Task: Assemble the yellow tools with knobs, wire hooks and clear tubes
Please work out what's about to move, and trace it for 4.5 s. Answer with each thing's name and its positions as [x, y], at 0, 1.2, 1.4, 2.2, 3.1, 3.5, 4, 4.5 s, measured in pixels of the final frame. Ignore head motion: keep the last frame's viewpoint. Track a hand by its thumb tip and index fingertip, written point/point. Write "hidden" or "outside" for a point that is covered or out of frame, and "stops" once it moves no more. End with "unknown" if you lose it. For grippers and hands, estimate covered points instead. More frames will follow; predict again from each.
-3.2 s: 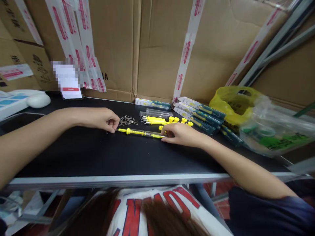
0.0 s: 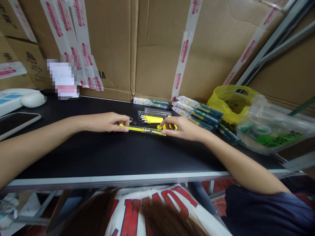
yellow plastic rod with metal spring: [136, 129] [141, 125] [141, 124] [139, 125] [140, 128] [141, 128] [141, 126] [141, 130]
clear plastic tube: [150, 132] [156, 123] [156, 122] [167, 113] [156, 105] [157, 109] hidden hidden
short yellow plastic stem: [158, 133] [165, 122] [165, 121] [165, 115] hidden hidden [155, 130] [158, 131]
round yellow cap: [122, 125] hidden hidden [126, 127] [127, 128] [127, 129] [127, 128] [127, 132]
left hand: [129, 130]/[123, 131] [136, 128]/[142, 125] [137, 126]/[141, 124] [139, 128]/[138, 130] [138, 129]/[137, 133] [139, 130]/[137, 133] [138, 128]/[138, 132] [137, 131]/[136, 134]
right hand: [162, 132]/[161, 128] [164, 126]/[159, 121] [164, 124]/[160, 121] [176, 109]/[172, 106] [154, 105]/[152, 102] [154, 108]/[151, 105] [157, 132]/[156, 124] [158, 131]/[158, 133]

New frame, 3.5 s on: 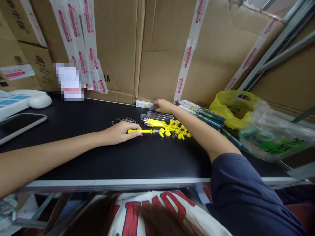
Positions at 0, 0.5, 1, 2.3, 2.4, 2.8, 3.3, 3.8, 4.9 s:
yellow plastic rod with metal spring: [143, 131] [143, 130] [144, 134] [137, 140] stops
short yellow plastic stem: hidden [158, 134] [160, 135] [157, 140] [157, 140] [155, 141] [154, 144] [153, 147] [148, 154]
left hand: [142, 134]/[140, 137] [141, 132]/[141, 136] [140, 135]/[138, 138] [149, 142]/[149, 141] [149, 142]/[149, 142] [148, 143]/[146, 142] [147, 144]/[148, 146] [147, 146]/[146, 146] [150, 143]/[143, 148]
right hand: [156, 111]/[153, 109] [160, 136]/[159, 128] [161, 135]/[161, 137] [157, 141]/[159, 142] [157, 141]/[159, 142] [155, 144]/[158, 145] [156, 143]/[157, 150] [153, 152]/[156, 147] [156, 145]/[154, 142]

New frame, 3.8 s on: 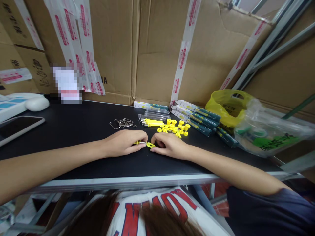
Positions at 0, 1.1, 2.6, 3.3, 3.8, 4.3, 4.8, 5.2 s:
yellow plastic rod with metal spring: [135, 142] [135, 141] [135, 140] [134, 140] [135, 141] [139, 133] [146, 132] [145, 125]
short yellow plastic stem: [151, 146] [146, 152] [151, 140] [171, 122] [172, 125] hidden hidden hidden
round yellow cap: hidden hidden hidden hidden hidden hidden [156, 140] [159, 132]
left hand: [145, 145]/[144, 145] [147, 142]/[141, 147] [146, 142]/[144, 144] [145, 141]/[144, 142] [142, 143]/[144, 141] [143, 137]/[145, 133] [140, 130]/[135, 124] [139, 124]/[132, 120]
right hand: [151, 151]/[154, 146] [154, 144]/[151, 141] [153, 142]/[157, 141] [168, 123]/[169, 124] [171, 125]/[172, 124] [157, 139]/[154, 132] [155, 143]/[153, 140] [157, 136]/[156, 141]

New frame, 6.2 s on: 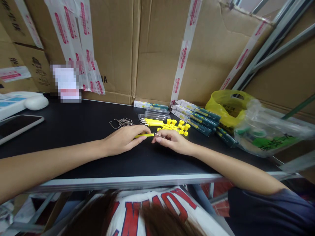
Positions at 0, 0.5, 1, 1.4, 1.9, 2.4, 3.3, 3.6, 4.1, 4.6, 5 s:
yellow plastic rod with metal spring: [143, 136] [144, 142] [145, 142] [145, 143] [142, 139] [142, 137] [143, 138] [140, 136] [142, 136] [140, 136] [141, 139]
metal wire hook: [157, 136] [155, 140] [157, 142] [152, 146] hidden hidden hidden [149, 134] [149, 139] hidden hidden
left hand: [146, 138]/[149, 135] [145, 144]/[149, 143] [144, 144]/[148, 143] [145, 144]/[147, 145] [145, 141]/[153, 131] [144, 139]/[153, 129] [143, 139]/[151, 127] [144, 137]/[145, 129] [143, 137]/[141, 138] [142, 137]/[140, 136] [143, 139]/[140, 139]
right hand: [156, 140]/[153, 143] [156, 139]/[156, 142] [154, 147]/[156, 147] [154, 142]/[156, 143] [147, 145]/[150, 142] [145, 140]/[150, 134] [146, 143]/[148, 137] [147, 143]/[146, 134] [149, 141]/[155, 133] [143, 142]/[150, 139] [143, 146]/[151, 142]

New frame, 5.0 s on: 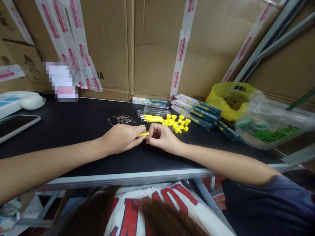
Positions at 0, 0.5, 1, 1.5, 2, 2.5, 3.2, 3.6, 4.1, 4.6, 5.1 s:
yellow plastic rod with metal spring: [140, 135] [142, 133] [141, 134] [140, 132] [140, 132] [144, 133] [145, 133] [145, 132] [145, 129] [131, 106] [131, 121]
metal wire hook: hidden hidden [149, 127] [150, 127] [151, 127] [149, 129] [149, 128] [149, 128] [148, 127] [153, 125] [138, 119]
left hand: [143, 136]/[139, 136] [142, 135]/[140, 136] [142, 135]/[141, 134] [141, 132]/[146, 120] [141, 132]/[145, 121] [142, 135]/[137, 137] [142, 135]/[138, 137] [142, 134]/[137, 135] [143, 132]/[137, 132] [127, 109]/[121, 109] [136, 123]/[132, 126]
right hand: [142, 142]/[151, 138] [143, 137]/[150, 133] [146, 137]/[153, 138] [143, 137]/[153, 142] [143, 134]/[149, 143] [144, 140]/[155, 142] [146, 139]/[154, 144] [148, 139]/[158, 142] [147, 136]/[158, 140] [154, 134]/[163, 138] [136, 126]/[141, 129]

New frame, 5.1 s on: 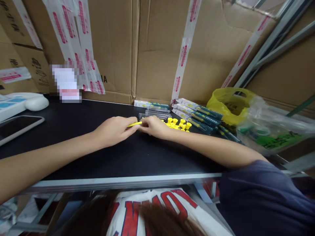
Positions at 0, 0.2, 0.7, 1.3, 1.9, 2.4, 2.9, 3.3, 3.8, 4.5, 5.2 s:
yellow plastic rod with metal spring: [133, 125] [135, 127] [136, 133] [139, 128] [135, 137] [138, 138] [137, 128] [136, 122] [138, 124] [145, 124] [150, 112]
round yellow cap: hidden hidden hidden [133, 127] [144, 136] [146, 138] [155, 126] [170, 120] [174, 122] hidden hidden
metal wire hook: [140, 122] [130, 116] hidden hidden hidden hidden hidden hidden hidden hidden hidden
left hand: [138, 127]/[134, 129] [138, 129]/[138, 127] [141, 135]/[140, 136] [138, 131]/[141, 120] [141, 138]/[140, 137] [141, 140]/[140, 139] [140, 130]/[138, 130] [138, 125]/[135, 123] [139, 122]/[136, 121] [143, 121]/[137, 120] [141, 122]/[141, 122]
right hand: [138, 129]/[143, 132] [135, 123]/[137, 125] [139, 122]/[145, 134] [149, 129]/[154, 132] [145, 137]/[151, 139] [146, 143]/[148, 137] [155, 130]/[155, 126] [169, 121]/[171, 118] [174, 124]/[177, 123] [158, 142]/[152, 124] [149, 114]/[149, 112]

